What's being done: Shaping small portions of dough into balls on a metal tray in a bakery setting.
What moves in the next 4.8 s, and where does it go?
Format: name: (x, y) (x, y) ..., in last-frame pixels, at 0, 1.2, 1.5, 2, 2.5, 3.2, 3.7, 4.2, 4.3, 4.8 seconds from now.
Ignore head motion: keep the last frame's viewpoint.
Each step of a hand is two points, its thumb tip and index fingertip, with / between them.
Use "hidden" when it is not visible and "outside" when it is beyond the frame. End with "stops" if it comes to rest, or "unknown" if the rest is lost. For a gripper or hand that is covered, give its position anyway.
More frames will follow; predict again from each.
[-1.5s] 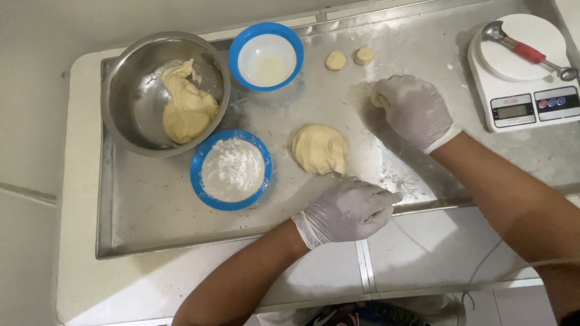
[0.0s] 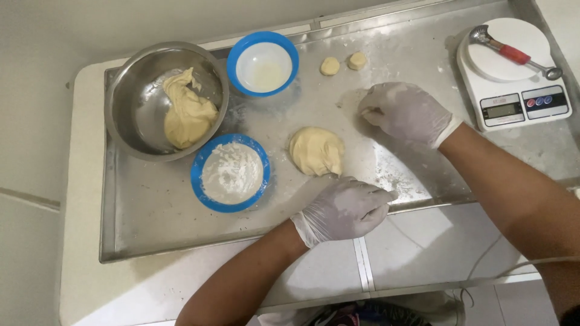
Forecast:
right hand: (367, 117)/(365, 111) (350, 154)/(359, 115) (378, 109)/(378, 106) (372, 113)/(376, 103) (364, 98)/(365, 95) (352, 136)/(350, 108) (360, 138)/(360, 136) (363, 116)/(365, 105) (363, 113)/(361, 101) (363, 96)/(356, 90)

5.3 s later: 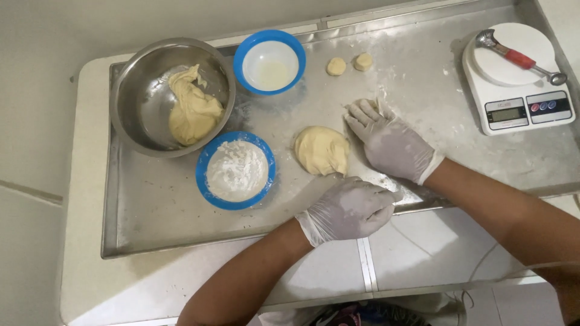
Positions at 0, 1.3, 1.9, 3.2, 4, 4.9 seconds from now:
small piece of yellow dough: (365, 106) (373, 105) (373, 115) (361, 106) (366, 119) (373, 96)
right hand: (367, 138)/(344, 120) (375, 100)/(369, 96) (398, 154)/(373, 121) (361, 101)/(362, 96) (384, 153)/(357, 136) (376, 98)/(371, 91)

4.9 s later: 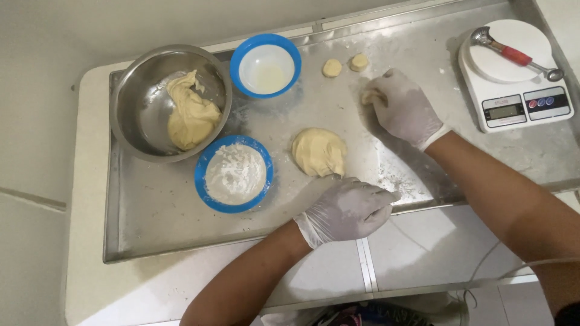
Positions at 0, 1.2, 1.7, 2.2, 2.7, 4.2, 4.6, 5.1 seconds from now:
small piece of yellow dough: (369, 97) (364, 109) (362, 107) (370, 118) (373, 110) (361, 107) (362, 101) (360, 101)
right hand: (372, 99)/(368, 92) (367, 106)/(364, 106) (363, 114)/(368, 112) (371, 121)/(370, 120) (377, 109)/(372, 107) (364, 112)/(366, 107) (370, 98)/(355, 96) (371, 103)/(363, 103)

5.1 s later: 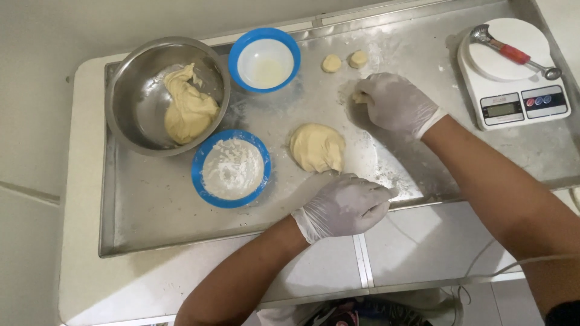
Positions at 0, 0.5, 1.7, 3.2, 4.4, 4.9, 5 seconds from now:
right hand: (371, 99)/(362, 99) (365, 99)/(358, 91) (363, 93)/(363, 93) (361, 108)/(357, 104) (365, 93)/(363, 90) (373, 106)/(371, 96) (376, 97)/(374, 88)

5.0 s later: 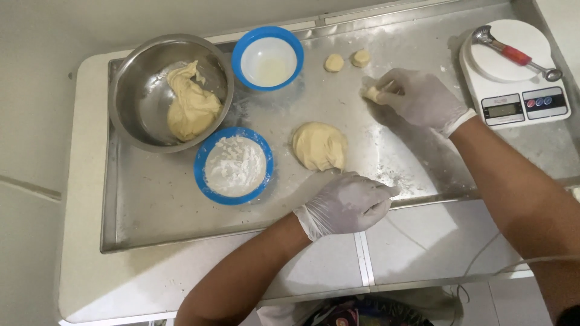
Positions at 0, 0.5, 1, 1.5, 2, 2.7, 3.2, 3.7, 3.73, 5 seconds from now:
small piece of yellow dough: (372, 94) (367, 89) (368, 93) (368, 98) (370, 111) (370, 108) (372, 104) (368, 108) (369, 108) (369, 95)
left hand: (386, 203)/(386, 201) (384, 197)/(370, 210) (386, 203)/(383, 203) (385, 203)/(379, 204) (388, 203)/(385, 202) (389, 201)/(382, 203) (384, 198)/(395, 194) (386, 202)/(380, 204) stops
right hand: (378, 96)/(376, 88) (374, 78)/(370, 81) (368, 105)/(365, 98) (374, 104)/(371, 102) (368, 106)/(368, 101) (376, 113)/(369, 105) (385, 91)/(384, 91) (364, 127)/(366, 105) (366, 123)/(367, 105) (380, 102)/(368, 95)

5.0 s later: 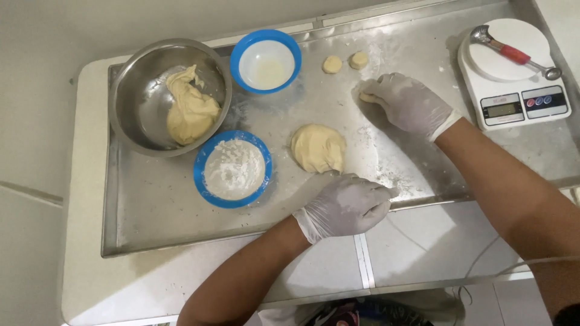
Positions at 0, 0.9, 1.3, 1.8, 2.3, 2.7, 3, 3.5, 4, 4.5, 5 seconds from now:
right hand: (379, 103)/(367, 96) (374, 109)/(366, 94) (371, 107)/(366, 105) (369, 95)/(368, 95) (366, 112)/(368, 113) (384, 100)/(380, 99) (381, 116)/(379, 107) (384, 91)/(380, 90) (374, 108)/(371, 100) (376, 118)/(372, 110) (373, 112)/(372, 105)

